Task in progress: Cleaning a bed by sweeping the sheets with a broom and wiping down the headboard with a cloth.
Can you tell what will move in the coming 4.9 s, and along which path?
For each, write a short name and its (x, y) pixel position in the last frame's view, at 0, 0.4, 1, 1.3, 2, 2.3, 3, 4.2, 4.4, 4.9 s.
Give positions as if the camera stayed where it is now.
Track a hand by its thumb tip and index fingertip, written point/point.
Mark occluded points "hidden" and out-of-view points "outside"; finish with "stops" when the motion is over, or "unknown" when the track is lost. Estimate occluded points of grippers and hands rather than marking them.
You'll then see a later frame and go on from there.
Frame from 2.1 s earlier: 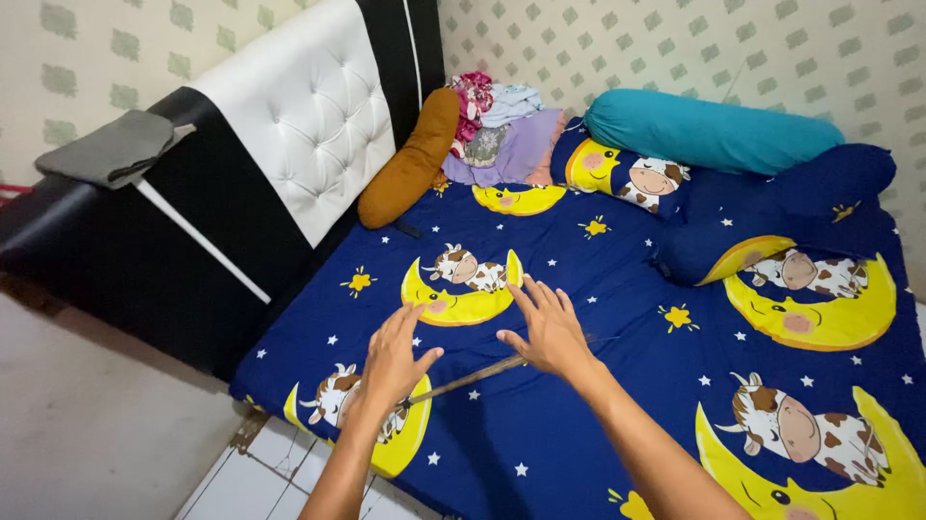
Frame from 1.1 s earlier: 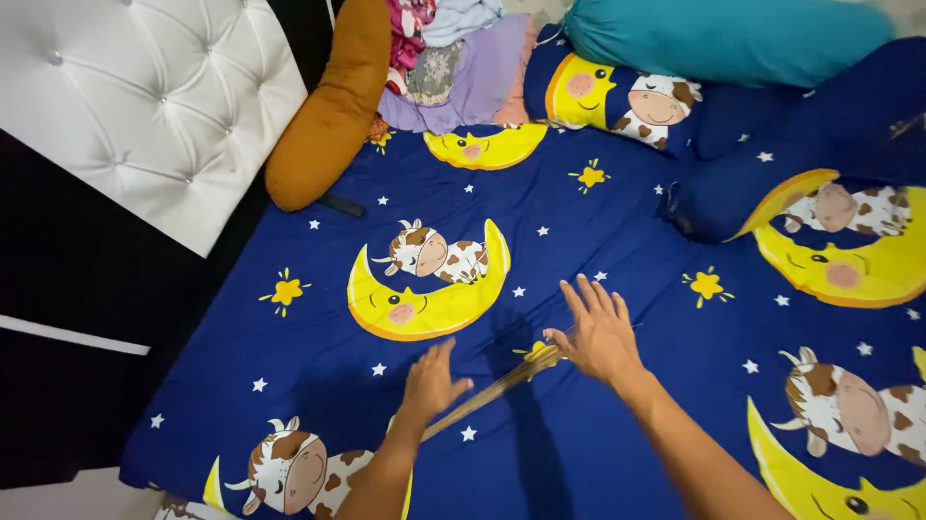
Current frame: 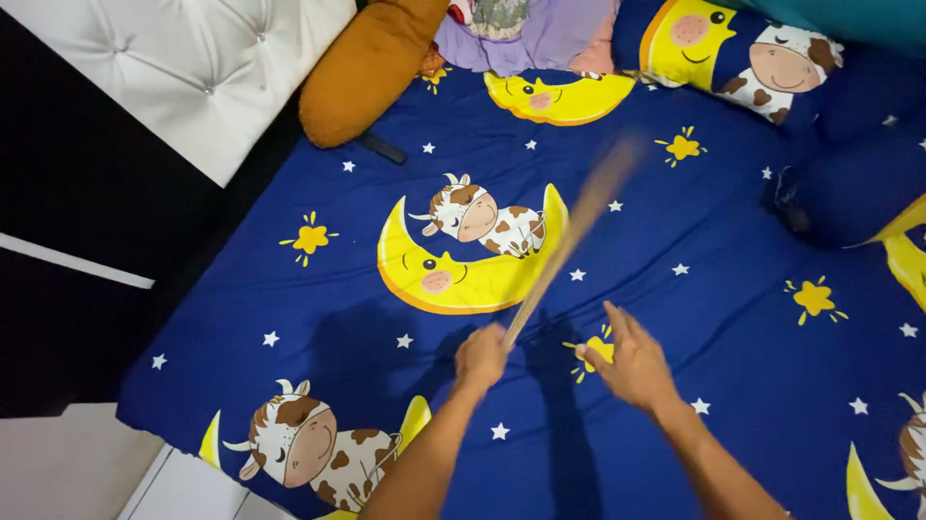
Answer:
stick broom: (557, 260) (556, 247) (444, 326) (605, 277) (560, 260) (449, 337) (577, 230) (531, 117) (533, 128) (531, 139)
left hand: (509, 343)/(502, 342) (554, 305)/(544, 301) (412, 356)/(400, 334) (395, 369)/(385, 344) (369, 335)/(357, 308) (383, 321)/(371, 294) (433, 249)/(421, 218) (409, 155)/(414, 132) (402, 163)/(414, 147) (405, 168)/(402, 157)
right hand: (580, 348)/(611, 301) (576, 349)/(580, 340) (520, 412)/(505, 381) (592, 366)/(593, 357) (605, 369)/(607, 344) (543, 420)/(543, 422) (650, 331)/(649, 302) (514, 212)/(522, 189) (514, 221)/(522, 198) (520, 238)/(520, 210)

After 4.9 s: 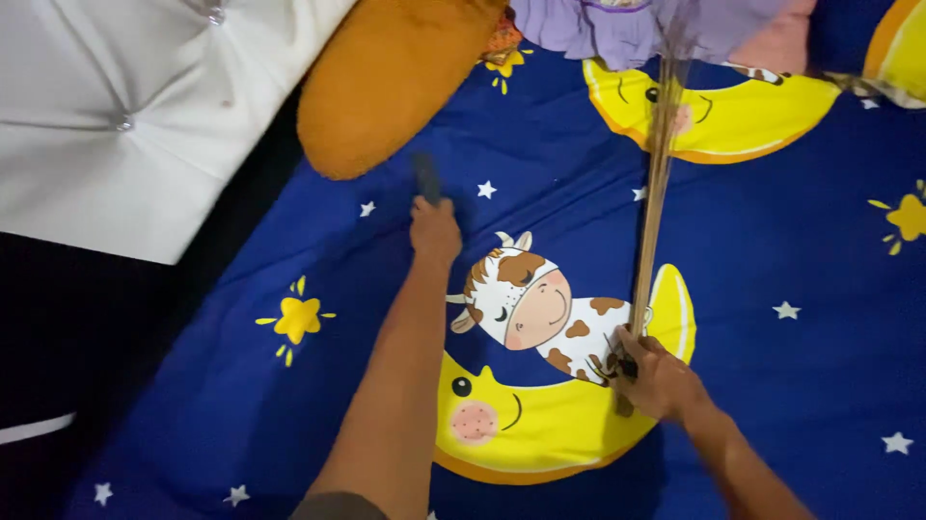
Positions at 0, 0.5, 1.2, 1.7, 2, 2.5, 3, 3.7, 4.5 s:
stick broom: (653, 209) (696, 238) outside hidden hidden hidden hidden hidden hidden
black remote control: (428, 183) (527, 265) (740, 421) outside outside hidden hidden hidden hidden
left hand: (446, 221)/(442, 203) (512, 301)/(525, 296) outside outside unknown
right hand: (617, 379)/(619, 326) (678, 386)/(671, 362) outside unknown

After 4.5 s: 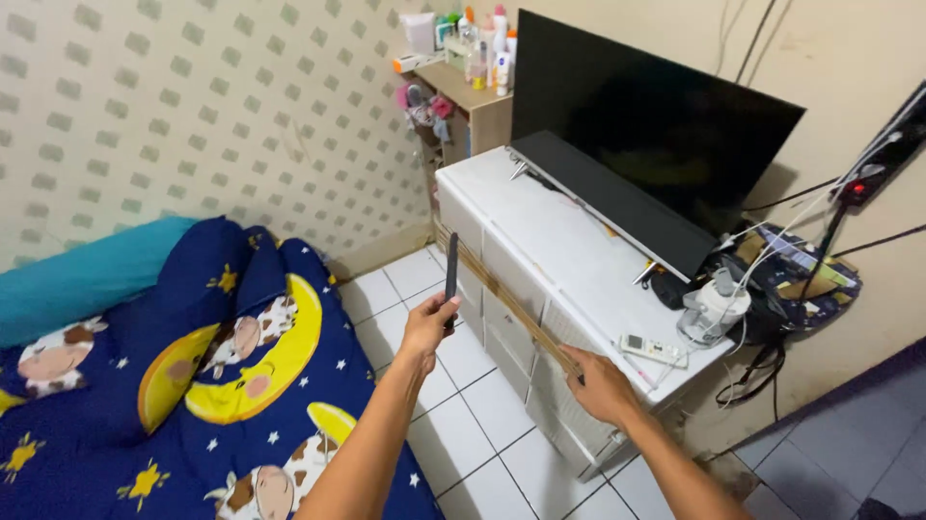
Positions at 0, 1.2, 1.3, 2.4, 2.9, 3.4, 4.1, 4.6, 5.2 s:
stick broom: (518, 311) (566, 282) (567, 282) (505, 299) (416, 338) (360, 379) (340, 383) (298, 350) (280, 331)
black remote control: (451, 277) (553, 243) (553, 244) (568, 260) (568, 260) (568, 260) hidden hidden hidden
left hand: (457, 299)/(456, 296) (552, 258)/(542, 244) (552, 258)/(542, 244) (408, 333)/(387, 321) (255, 458)/(229, 448) outside outside (238, 480)/(201, 484) (249, 455)/(209, 467)
right hand: (570, 377)/(565, 345) (630, 325)/(616, 307) (630, 324)/(614, 306) (564, 346)/(554, 327) (475, 393)/(468, 368) (418, 433)/(415, 409) (398, 426)/(395, 405) (380, 362)/(366, 348) (364, 320)/(348, 314)

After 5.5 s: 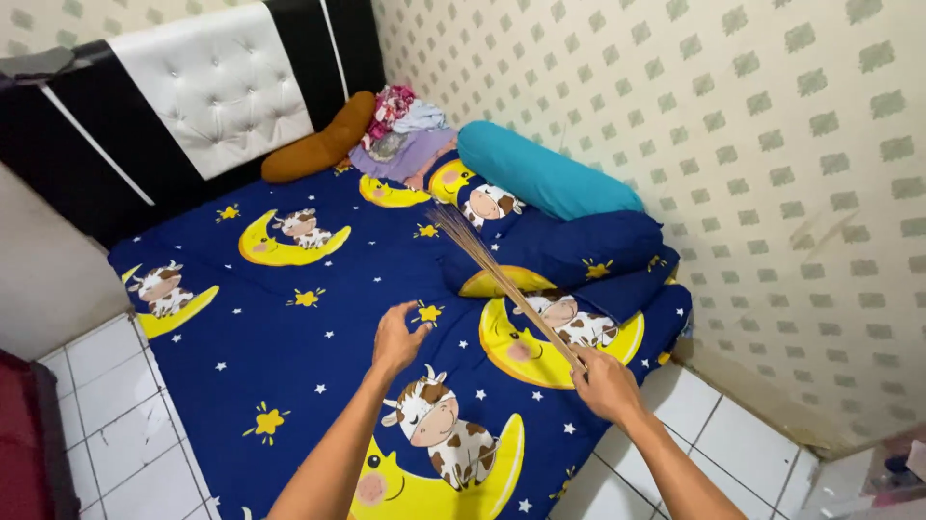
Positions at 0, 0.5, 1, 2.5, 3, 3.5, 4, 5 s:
stick broom: (514, 293) (544, 234) (534, 213) (478, 195) (482, 238) (499, 269) stops
navy moon-print bolster: (557, 253) (557, 253) (557, 253) (557, 253) (557, 253) (557, 253) (557, 253) (587, 176)
left hand: (428, 327)/(414, 303) (496, 273)/(479, 256) (540, 260)/(518, 248) (476, 222)/(456, 221) (465, 254)/(443, 248) (476, 250)/(454, 240) (492, 238)/(473, 224) (567, 179)/(549, 162)
right hand: (576, 372)/(573, 348) (627, 280)/(618, 268) (641, 234)/(625, 223) (541, 192)/(534, 187) (530, 231)/(523, 227) (551, 219)/(543, 209) (587, 220)/(573, 193) (623, 141)/(619, 129)

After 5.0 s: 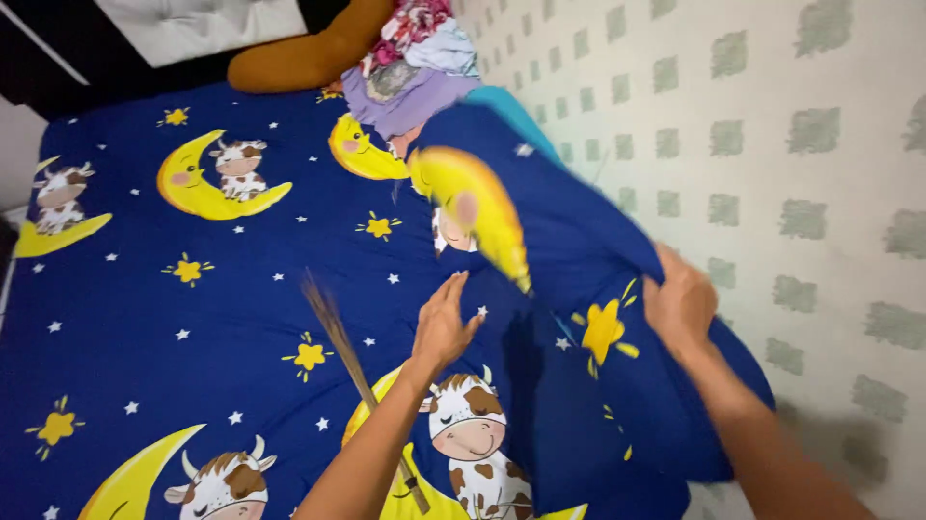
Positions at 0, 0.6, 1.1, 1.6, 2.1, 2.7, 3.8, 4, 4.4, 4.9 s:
stick broom: (362, 387) (362, 387) (362, 387) (362, 387) (362, 387) (362, 387) (362, 387) (362, 387) (362, 387) (372, 359)
navy moon-print bolster: (586, 274) (618, 246) (626, 250) (630, 246) (627, 237) (648, 231) (600, 231) stops
teal bolster: (506, 113) (506, 113) (506, 113) (506, 113) (530, 212) (546, 237) (513, 235) stops
left hand: (479, 318)/(459, 271) (514, 318)/(501, 274) (513, 314)/(499, 272) (542, 289)/(523, 276) (563, 269)/(545, 271) (543, 280)/(542, 284) (387, 301)/(380, 271) (287, 343)/(275, 312) (237, 392)/(228, 355) (219, 413)/(210, 376)
right hand: (644, 280)/(652, 249) (632, 306)/(658, 270) (642, 307)/(686, 265) (672, 284)/(679, 239) (668, 262)/(671, 228) (726, 239)/(725, 210) (530, 292)/(534, 258) (437, 338)/(438, 307) (394, 399)/(401, 372) (409, 454)/(414, 438)

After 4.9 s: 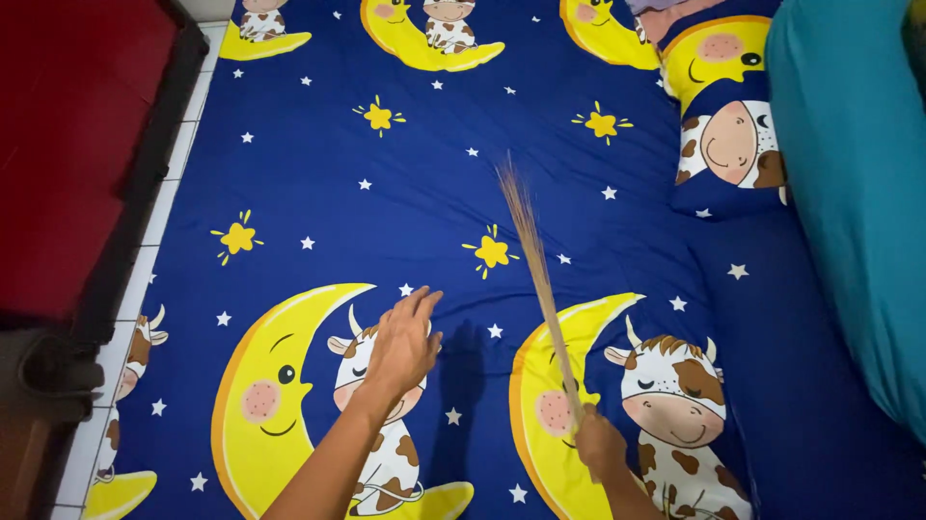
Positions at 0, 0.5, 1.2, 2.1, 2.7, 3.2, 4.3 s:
stick broom: (548, 311) (587, 235) (623, 194) (544, 157) (564, 129) (404, 112) (456, 243)
left hand: (437, 335)/(436, 290) (425, 327)/(421, 274) (314, 264)/(302, 218) (311, 227)/(299, 193) (339, 255)/(328, 212) (327, 261)/(317, 226) (289, 269)/(272, 218)
right hand: (577, 431)/(584, 414) (646, 352)/(654, 331) (620, 288)/(637, 257) (526, 236)/(530, 244) (536, 197)/(546, 183) (443, 187)/(443, 174) (477, 344)/(478, 331)

